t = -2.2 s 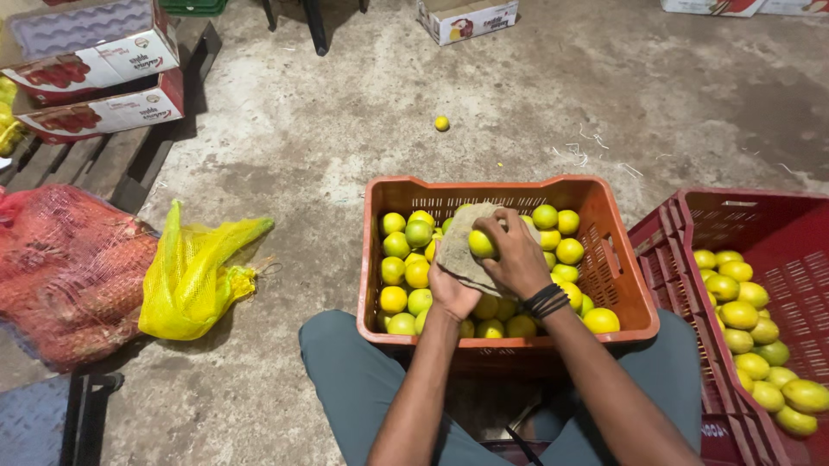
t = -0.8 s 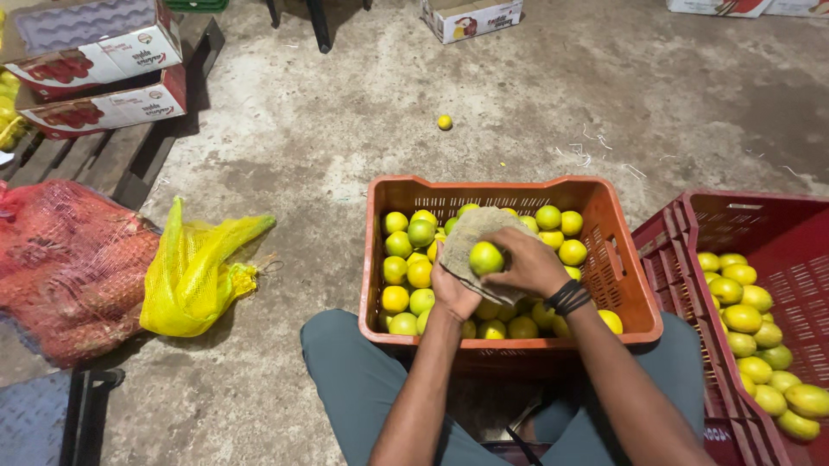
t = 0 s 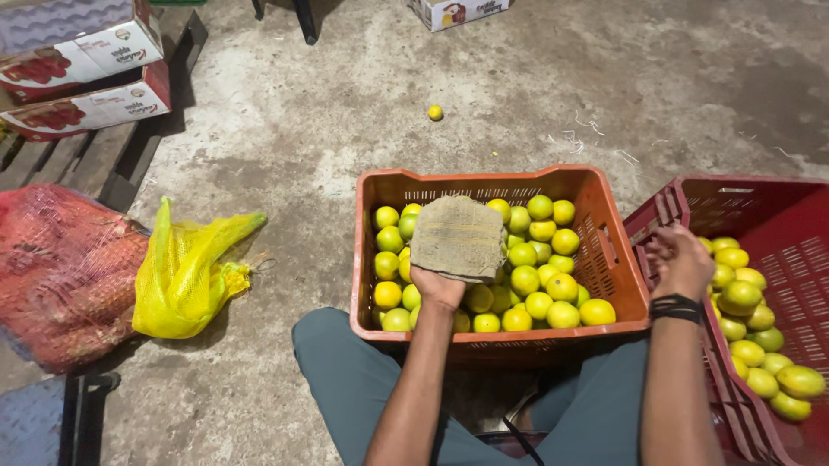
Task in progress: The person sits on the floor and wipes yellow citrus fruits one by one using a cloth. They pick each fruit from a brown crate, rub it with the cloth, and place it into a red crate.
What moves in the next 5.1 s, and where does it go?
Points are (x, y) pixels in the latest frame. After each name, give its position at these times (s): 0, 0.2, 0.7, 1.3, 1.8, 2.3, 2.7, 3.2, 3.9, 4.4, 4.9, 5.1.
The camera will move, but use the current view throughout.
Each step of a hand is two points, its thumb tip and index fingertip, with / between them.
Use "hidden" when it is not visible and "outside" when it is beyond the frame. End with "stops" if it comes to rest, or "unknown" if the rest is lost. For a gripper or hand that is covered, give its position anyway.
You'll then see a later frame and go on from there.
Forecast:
green-yellow citrus fruit: (740, 296) (715, 293) hidden hidden hidden hidden hidden hidden hidden hidden hidden hidden
yellow citrus fruit: (562, 287) (562, 287) (553, 278) (447, 252) (456, 248) (466, 243) (466, 249) (475, 240) (472, 235) (459, 243) (465, 236) (460, 243)
left hand: (412, 242)/(438, 219) (412, 242)/(437, 220) (421, 239)/(445, 219) (428, 238)/(455, 232) (424, 238)/(443, 219) (419, 238)/(444, 215) (425, 238)/(455, 220) (423, 237)/(454, 218) (415, 237)/(448, 215) stops
right hand: (673, 233)/(672, 227) (559, 244)/(569, 225) (543, 278)/(548, 262) (452, 275)/(453, 238) (461, 271)/(461, 229) (472, 264)/(477, 230) (475, 273)/(481, 242) (478, 264)/(486, 236) (467, 254)/(473, 221) (457, 263)/(465, 228) (459, 255)/(466, 223) (454, 236)/(462, 213)

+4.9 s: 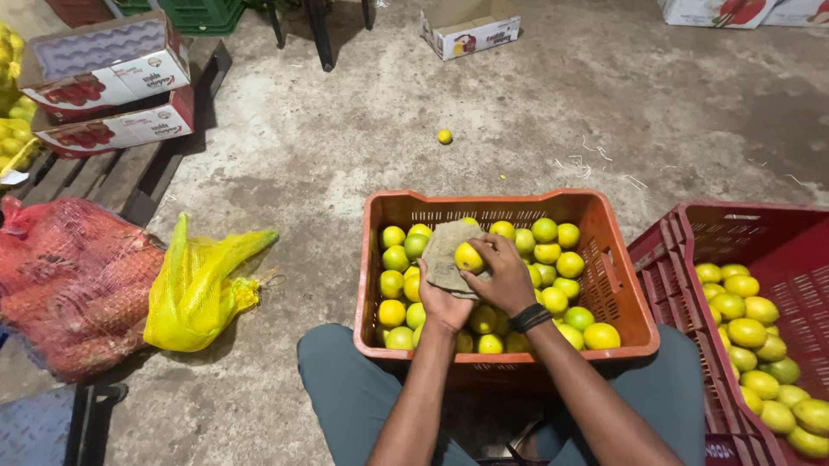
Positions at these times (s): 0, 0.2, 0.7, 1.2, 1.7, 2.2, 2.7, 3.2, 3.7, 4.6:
right hand: (465, 274)/(472, 243) (460, 255)/(469, 233) (467, 267)/(476, 232) (463, 273)/(469, 239) (464, 276)/(469, 242) (462, 274)/(468, 238) (466, 286)/(465, 252) (463, 287)/(461, 250) (473, 272)/(476, 236) (468, 278)/(475, 244)

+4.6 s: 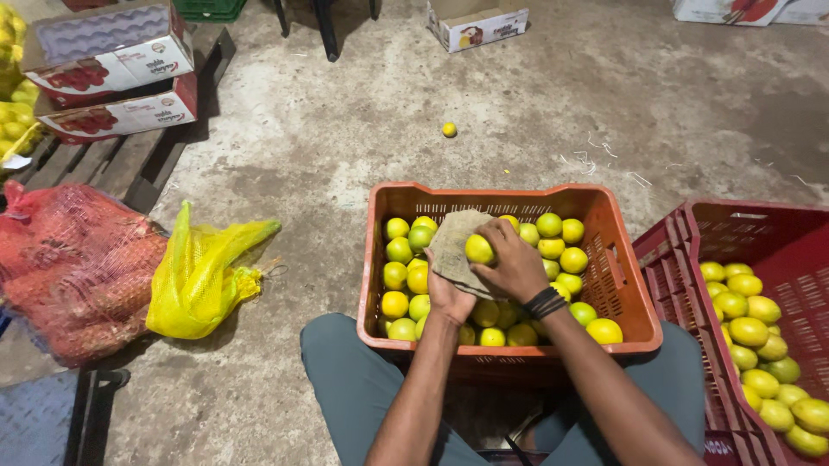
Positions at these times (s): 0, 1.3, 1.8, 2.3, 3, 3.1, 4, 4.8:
yellow citrus fruit: (479, 249) (483, 247) (481, 255) (490, 241) (476, 247) (475, 267) (484, 239) (477, 268)
left hand: (425, 247)/(457, 226) (437, 248)/(463, 231) (437, 250)/(463, 233) (444, 247)/(469, 231) (442, 248)/(463, 231) (438, 247)/(462, 231) stops
right hand: (475, 269)/(483, 235) (475, 268)/(480, 227) (473, 277)/(477, 231) (481, 258)/(498, 228) (471, 257)/(483, 231) (468, 274)/(468, 238) (475, 259)/(477, 222) (472, 286)/(469, 251)

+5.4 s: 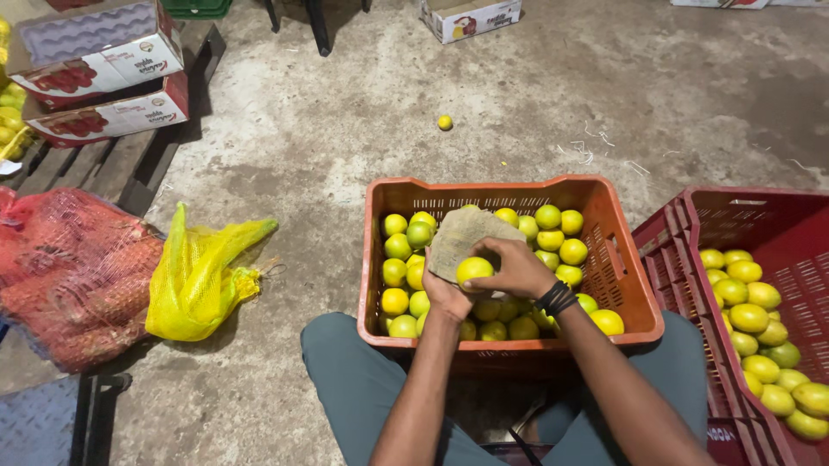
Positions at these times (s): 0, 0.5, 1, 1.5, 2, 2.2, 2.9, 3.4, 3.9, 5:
grey-beige cloth: (471, 243) (468, 253) (469, 253) (469, 257) (473, 245) (467, 252) (469, 252) (478, 257) (486, 262) (455, 243)
yellow citrus fruit: (474, 273) (474, 263) (483, 245) (475, 247) (471, 270) (477, 242) (475, 256) (505, 237) (512, 251) (761, 358)
left hand: (426, 249)/(456, 231) (423, 246)/(453, 228) (429, 247)/(462, 229) (430, 248)/(461, 232) (428, 247)/(457, 231) (429, 249)/(454, 229) (435, 249)/(460, 230) (441, 249)/(466, 233) (465, 251)/(486, 244) (422, 247)/(439, 232)
right hand: (470, 285)/(472, 255) (472, 280)/(470, 242) (475, 264)/(485, 225) (474, 263)/(490, 232) (470, 290)/(464, 248) (480, 265)/(477, 230) (469, 279)/(472, 238) (507, 258)/(507, 221) (508, 271)/(505, 239) (503, 273)/(491, 242)

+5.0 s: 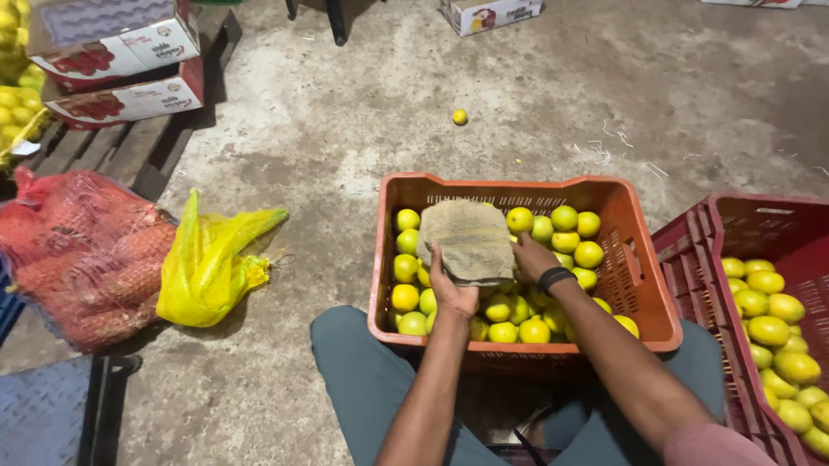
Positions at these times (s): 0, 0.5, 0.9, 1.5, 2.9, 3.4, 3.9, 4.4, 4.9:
yellow citrus fruit with green tinge: (523, 259) (506, 230) (482, 247) (489, 253) (486, 241) (492, 241) (480, 243) (481, 242) (486, 236)
left hand: (433, 245)/(451, 230) (438, 243)/(462, 226) (452, 241)/(470, 230) (456, 246)/(480, 237) (460, 243)/(487, 231) (459, 243)/(484, 232) (449, 239)/(475, 223) (449, 242)/(472, 226) (446, 241)/(468, 225)
right hand: (513, 271)/(502, 240) (515, 251)/(517, 207) (482, 266)/(491, 233) (491, 271)/(501, 241) (497, 241)/(501, 237) (486, 230)/(498, 223) (479, 246)/(493, 231) (478, 242)/(488, 232) (481, 255)/(487, 219)

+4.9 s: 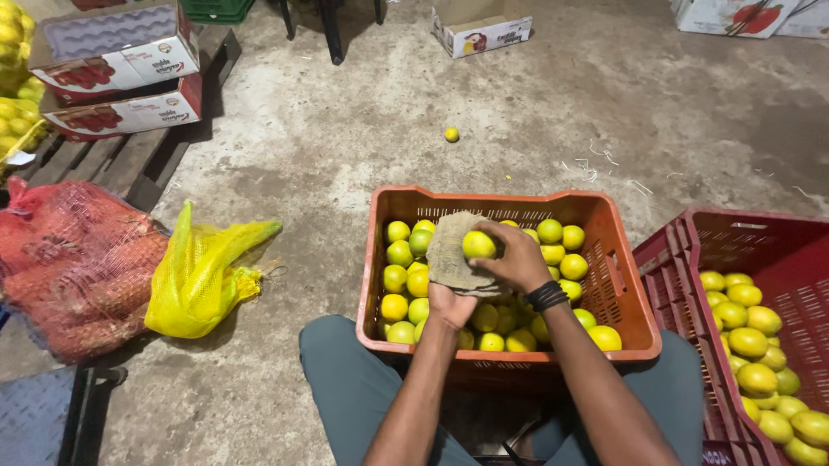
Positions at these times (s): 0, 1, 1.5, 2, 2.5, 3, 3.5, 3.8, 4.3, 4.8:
grey-beige cloth: (464, 254) (463, 256) (466, 260) (469, 260) (473, 260) (476, 256) (477, 259) (473, 263) stops
yellow citrus fruit with green tinge: (478, 246) (476, 249) (477, 254) (483, 251) (485, 253) (482, 276) (483, 271) (474, 255) (481, 261) (484, 257)
right hand: (472, 264)/(479, 229) (482, 270)/(473, 228) (476, 274)/(474, 236) (478, 275)/(482, 235) (478, 272)/(482, 234) (483, 298)/(474, 256) (488, 286)/(476, 254) (476, 275)/(470, 239) (477, 280)/(477, 242) (483, 281)/(479, 238)

